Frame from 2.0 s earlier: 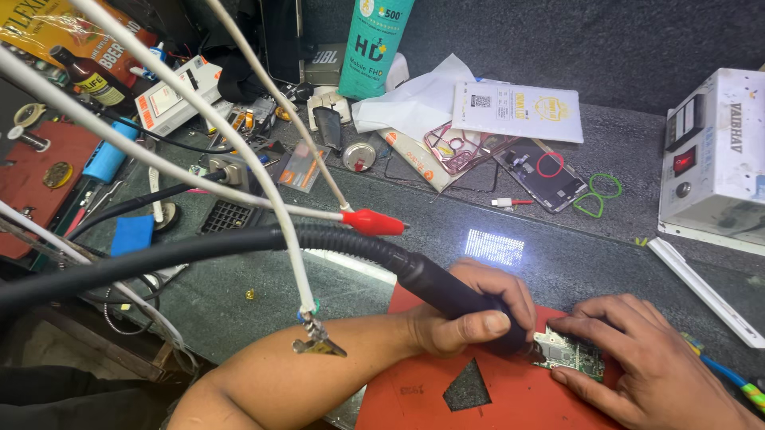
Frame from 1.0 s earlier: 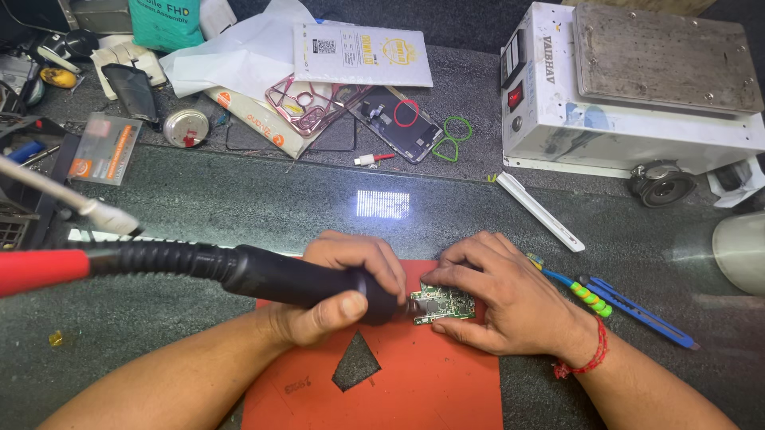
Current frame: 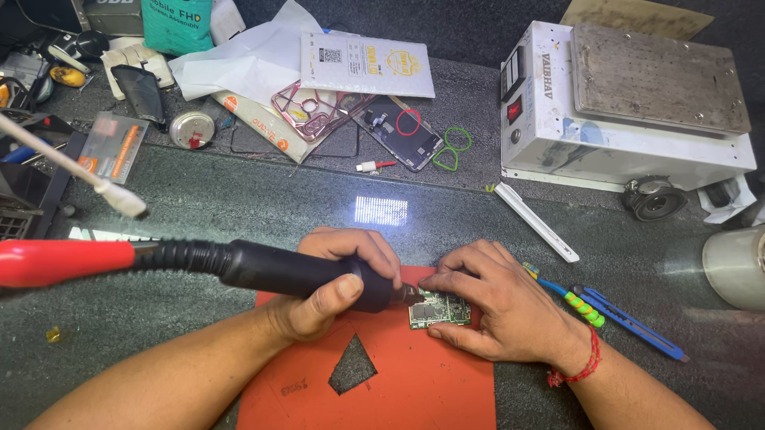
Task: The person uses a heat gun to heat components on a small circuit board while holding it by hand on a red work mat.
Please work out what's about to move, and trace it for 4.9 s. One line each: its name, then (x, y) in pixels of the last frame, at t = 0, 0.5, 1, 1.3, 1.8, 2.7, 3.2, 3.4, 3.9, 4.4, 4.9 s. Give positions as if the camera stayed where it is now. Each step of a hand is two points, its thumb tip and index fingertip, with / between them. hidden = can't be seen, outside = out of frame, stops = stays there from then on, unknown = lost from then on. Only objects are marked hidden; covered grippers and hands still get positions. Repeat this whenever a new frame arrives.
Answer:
black heat gun with ribbed hose: (308, 276) (322, 292) (319, 278) (331, 278) (330, 276) (332, 276) (328, 277) (328, 284) (320, 279) stops
left hand: (355, 288)/(385, 281) (362, 318)/(391, 305) (356, 286)/(384, 289) (365, 290)/(390, 291) (367, 285)/(390, 289) (368, 287)/(392, 288) (362, 287)/(392, 289) (365, 299)/(391, 294) (362, 287)/(390, 280) (358, 296)/(385, 287) (362, 300)/(385, 292)
right hand: (434, 334)/(429, 287) (434, 334)/(430, 285) (434, 331)/(427, 284) (437, 325)/(428, 278) (498, 272)/(478, 217) (604, 220)/(506, 185) (435, 337)/(421, 284) (434, 332)/(431, 277) (436, 333)/(427, 285) stops

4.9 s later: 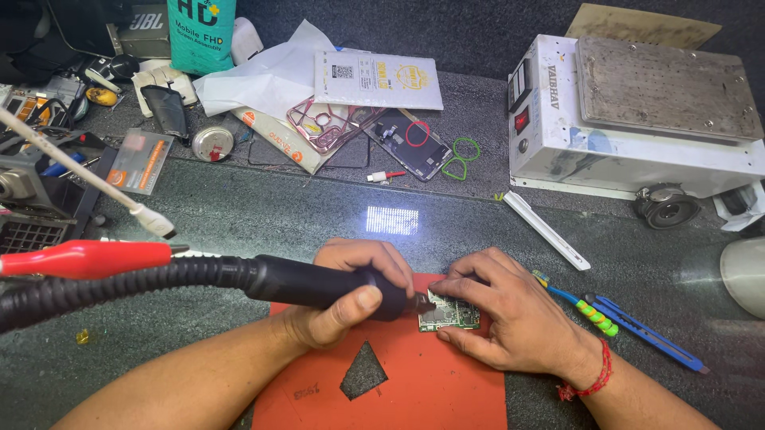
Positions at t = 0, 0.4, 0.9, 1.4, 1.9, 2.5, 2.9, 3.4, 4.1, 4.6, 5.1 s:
black heat gun with ribbed hose: (329, 287) (330, 291) (332, 290) (329, 288) (326, 293) (328, 294) (334, 310) (325, 307) (323, 308) (328, 307) (329, 303)
left hand: (373, 302)/(396, 297) (369, 310)/(397, 303) (374, 313)/(397, 302) (372, 307)/(395, 297) (371, 308)/(391, 289) (372, 317)/(390, 298) (364, 340)/(399, 320) (372, 334)/(390, 312) (365, 335)/(390, 314) (371, 331)/(395, 303) (377, 323)/(396, 299)

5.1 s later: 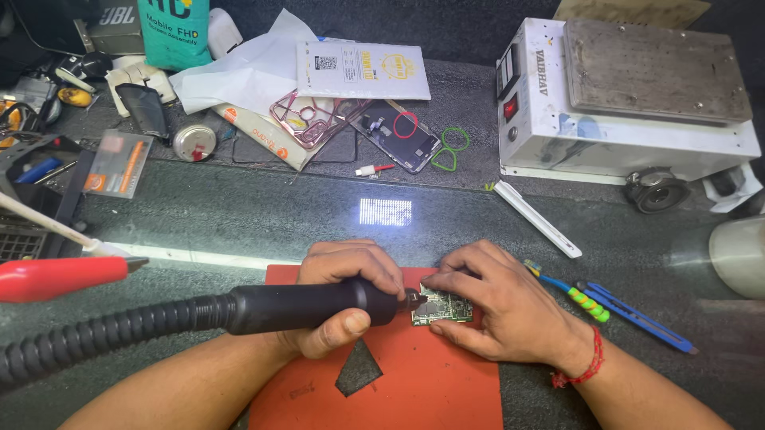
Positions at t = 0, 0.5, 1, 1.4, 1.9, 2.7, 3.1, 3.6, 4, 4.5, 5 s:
black heat gun with ribbed hose: (316, 305) (318, 311) (318, 303) (318, 297) (320, 295) (325, 297) (324, 295) (326, 289) (322, 295) stops
left hand: (365, 325)/(386, 296) (364, 339)/(388, 306) (358, 323)/(382, 297) (355, 319)/(383, 298) (361, 317)/(388, 297) (363, 326)/(383, 317) (365, 317)/(387, 301) (368, 305)/(389, 291) (359, 310)/(390, 293) (362, 305)/(385, 291) (365, 312)/(390, 295)
right hand: (437, 328)/(432, 285) (436, 328)/(430, 283) (434, 327)/(427, 284) (433, 322)/(428, 278) (434, 329)/(426, 278) (445, 327)/(424, 284) (438, 324)/(419, 278) (498, 299)/(486, 221) (514, 363)/(524, 257) (433, 332)/(433, 260) (435, 324)/(428, 272)

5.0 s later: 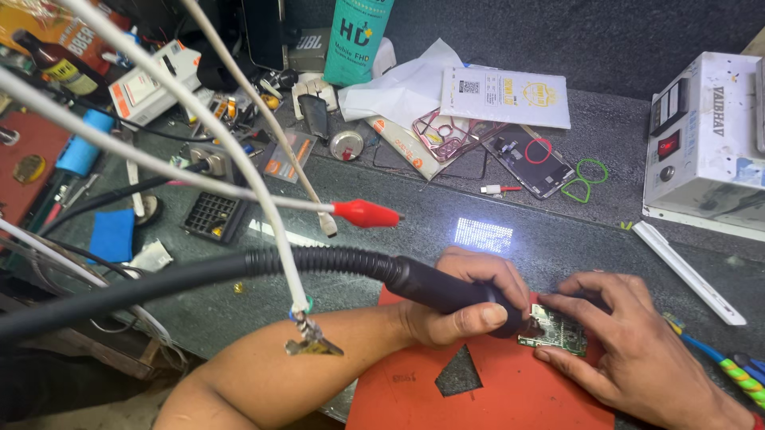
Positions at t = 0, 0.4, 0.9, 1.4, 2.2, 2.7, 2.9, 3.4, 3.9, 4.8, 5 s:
left hand: (497, 316)/(516, 310) (497, 311)/(514, 298) (493, 312)/(507, 303) (492, 316)/(509, 306) (494, 318)/(508, 306) (491, 314)/(504, 305) (486, 322)/(502, 309) (493, 324)/(506, 304) (487, 323)/(499, 312) stops
right hand: (548, 357)/(548, 301) (551, 360)/(543, 304) (553, 359)/(550, 308) (559, 358)/(551, 309) (560, 357)/(551, 308) (557, 355)/(549, 306) (555, 356)/(547, 309) (539, 368)/(558, 283) (548, 356)/(550, 305) stops

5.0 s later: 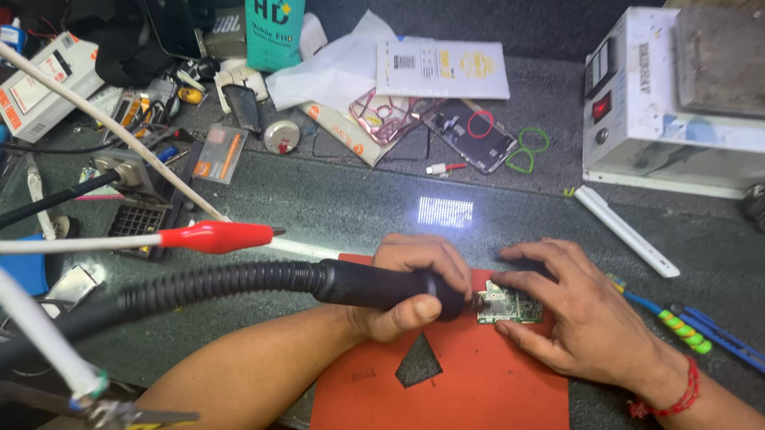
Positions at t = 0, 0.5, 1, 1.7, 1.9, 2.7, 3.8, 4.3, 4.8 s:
left hand: (433, 312)/(452, 294) (439, 316)/(459, 293) (440, 309)/(464, 285) (443, 312)/(467, 288) (442, 310)/(465, 289) (443, 317)/(465, 302) (434, 312)/(456, 295) (433, 310)/(455, 292) (429, 317)/(451, 299)
right hand: (505, 328)/(500, 281) (503, 329)/(497, 279) (506, 328)/(500, 279) (502, 330)/(498, 268) (504, 327)/(512, 269) (505, 327)/(502, 275) (508, 324)/(501, 275) (511, 327)/(503, 278) (511, 332)/(504, 283)

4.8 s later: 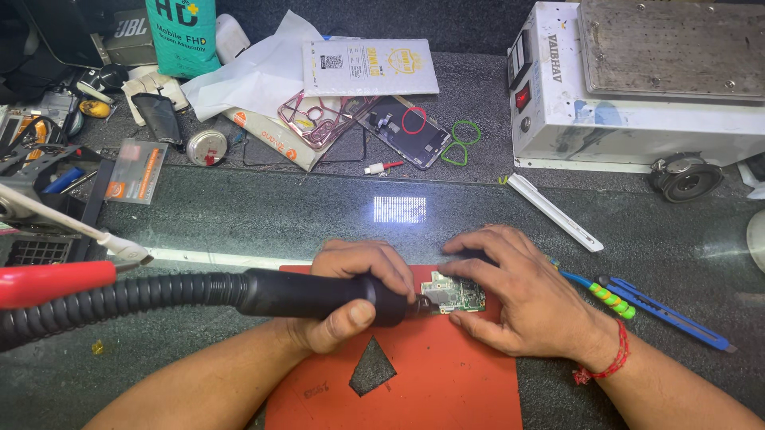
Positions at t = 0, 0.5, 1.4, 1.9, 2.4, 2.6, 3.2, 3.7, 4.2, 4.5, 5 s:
left hand: (367, 317)/(395, 295) (369, 311)/(396, 290) (369, 309)/(398, 292) (373, 307)/(398, 290) (369, 292)/(396, 275) (375, 306)/(396, 283) (368, 325)/(397, 304) (372, 310)/(400, 284) (373, 312)/(402, 287) (375, 311)/(402, 283) (373, 318)/(400, 294)
right hand: (458, 318)/(447, 271) (456, 318)/(443, 272) (475, 289)/(477, 278) (453, 324)/(446, 273) (453, 320)/(444, 270) (456, 313)/(449, 267) stops

